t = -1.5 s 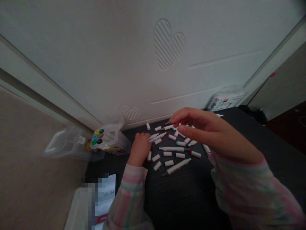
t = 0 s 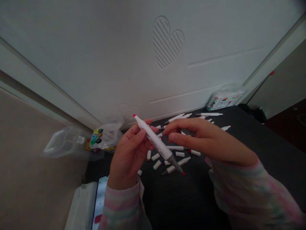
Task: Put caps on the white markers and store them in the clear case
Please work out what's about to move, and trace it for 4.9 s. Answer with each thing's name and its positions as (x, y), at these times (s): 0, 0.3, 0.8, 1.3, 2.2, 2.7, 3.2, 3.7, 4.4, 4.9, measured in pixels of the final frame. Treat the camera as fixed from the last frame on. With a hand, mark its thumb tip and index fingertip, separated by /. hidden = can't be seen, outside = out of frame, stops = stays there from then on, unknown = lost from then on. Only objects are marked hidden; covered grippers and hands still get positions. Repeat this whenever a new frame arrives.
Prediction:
white marker with pink tips: (158, 144) (163, 131) (221, 100) (228, 96) (208, 103) (202, 106) (196, 112) (187, 121) (183, 124) (194, 114)
left hand: (146, 129)/(150, 122) (156, 133)/(154, 119) (138, 127)/(140, 122) (138, 126)/(140, 123) (138, 126)/(140, 123) (137, 126)/(139, 123) (138, 126)/(140, 123) (151, 135)/(152, 128) (169, 146)/(168, 142) (164, 143)/(164, 137)
right hand: (171, 139)/(162, 139) (168, 149)/(166, 147) (193, 111)/(194, 110) (217, 89)/(213, 104) (207, 88)/(190, 99) (201, 95)/(202, 102) (193, 108)/(191, 113) (176, 115)/(177, 125) (162, 137)/(163, 138) (179, 113)/(181, 119)

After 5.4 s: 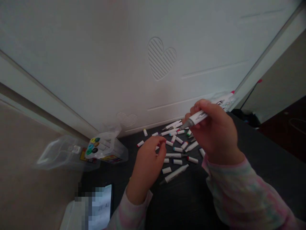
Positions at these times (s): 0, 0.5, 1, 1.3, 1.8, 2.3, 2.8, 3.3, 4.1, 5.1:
white marker with pink tips: (206, 113) (205, 111) (202, 113) (198, 116) (195, 114) (190, 116) (187, 117) (183, 122) (184, 128) (185, 129)
left hand: (164, 145)/(167, 142) (169, 150)/(172, 145) (163, 149)/(165, 151) (162, 147)/(164, 147) (142, 140)/(139, 135) (141, 142)/(136, 135) (143, 142)/(138, 136) (145, 146)/(140, 139) (154, 149)/(151, 143) (175, 172)/(170, 159)
right hand: (198, 103)/(206, 115) (202, 98)/(206, 109) (199, 101)/(205, 113) (195, 104)/(201, 115) (198, 107)/(189, 113) (179, 126)/(176, 116) (179, 124)/(174, 117) (176, 127)/(170, 124) (184, 118)/(176, 128) (178, 119)/(176, 139)

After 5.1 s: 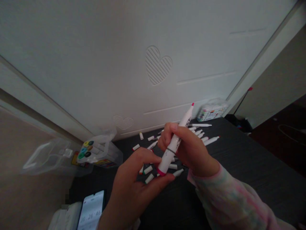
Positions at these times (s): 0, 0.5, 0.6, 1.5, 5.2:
left hand: (169, 177)/(163, 165) (174, 183)/(156, 138) (173, 182)/(154, 136) (172, 177)/(155, 136) (212, 189)/(202, 199)
right hand: (172, 125)/(169, 144) (169, 128)/(168, 149) (168, 129)/(168, 149) (168, 141)/(165, 155) unknown

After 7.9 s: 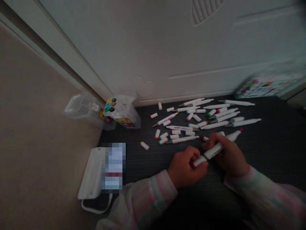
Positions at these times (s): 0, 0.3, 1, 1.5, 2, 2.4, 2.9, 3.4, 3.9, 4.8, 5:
white marker with pink tips: (220, 146) (208, 154) (211, 155) (211, 153) (211, 149) (198, 136) (191, 131) (192, 132) (193, 132) (190, 129) (191, 130)
white cap with pink end: (199, 162) (192, 169) (197, 167) (198, 164) (199, 162) hidden hidden hidden hidden hidden hidden
white cap with purple end: (229, 143) (229, 143) (229, 143) (229, 143) (229, 143) (229, 143) (229, 143) (227, 142) (206, 136) (208, 133) (208, 133)
white cap with dark red end: hidden (210, 136) (210, 136) (210, 136) (210, 136) (210, 136) (210, 136) (210, 136) (202, 130) (204, 127) (204, 127)
left hand: (206, 165)/(200, 161) (200, 167)/(202, 157) (202, 166)/(206, 148) (204, 163)/(207, 142) (204, 162)/(200, 146) (197, 146)/(198, 142) (190, 139)/(192, 144) (191, 140)/(192, 143) (192, 140)/(193, 143) (190, 138)/(190, 142) (190, 138)/(189, 139)
right hand: (212, 137)/(209, 150) (202, 143)/(201, 158) (201, 144)/(202, 155) (203, 142)/(205, 152) (207, 137)/(206, 150) (211, 131)/(203, 138) (227, 124)/(225, 129) (224, 145)/(221, 141) (204, 138)/(202, 136) (245, 115)/(242, 117) (229, 122)/(227, 123)

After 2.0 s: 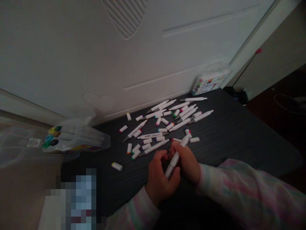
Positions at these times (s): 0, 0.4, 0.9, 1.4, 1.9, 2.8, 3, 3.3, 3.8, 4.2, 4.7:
white marker with pink tips: (177, 155) (166, 143) (158, 140) (159, 141) (160, 141) (156, 138) (157, 139) stops
white cap with purple end: (195, 140) (195, 140) (195, 140) (192, 140) (174, 140) (172, 139) (172, 139) (171, 140) (174, 140) (182, 131) (178, 137)
white cap with dark red end: (175, 141) (175, 141) (175, 141) (175, 141) (169, 135) stops
left hand: (174, 169)/(168, 154) (165, 154)/(167, 149) (158, 150)/(162, 153) (158, 150)/(162, 151) (159, 150)/(162, 151) (156, 149)/(159, 152) (157, 149)/(159, 149) (158, 149)/(159, 149) (157, 149)/(160, 152) stops
right hand: (172, 144)/(174, 155) (172, 137)/(169, 145) (184, 127)/(185, 131) (190, 145)/(188, 140) (173, 142)/(172, 140) (199, 113)/(198, 115) (189, 122)/(188, 123) (174, 142)/(167, 137) (174, 142)/(168, 136) (182, 127)/(178, 125) (178, 133)/(177, 131)

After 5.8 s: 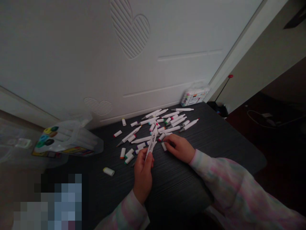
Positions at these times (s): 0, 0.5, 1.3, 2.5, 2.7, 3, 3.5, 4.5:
white cap with pink end: hidden hidden hidden hidden hidden hidden (151, 163) (157, 162)
white cap with pink end: hidden hidden hidden (187, 123) (187, 122) (189, 120) (188, 120) (165, 157)
right hand: (166, 144)/(162, 142) (174, 134)/(171, 133) (186, 126)/(183, 122) (186, 125)/(185, 123) (186, 125)/(185, 122) (189, 122)/(187, 117) (188, 121)/(186, 117) (164, 152)/(162, 153)

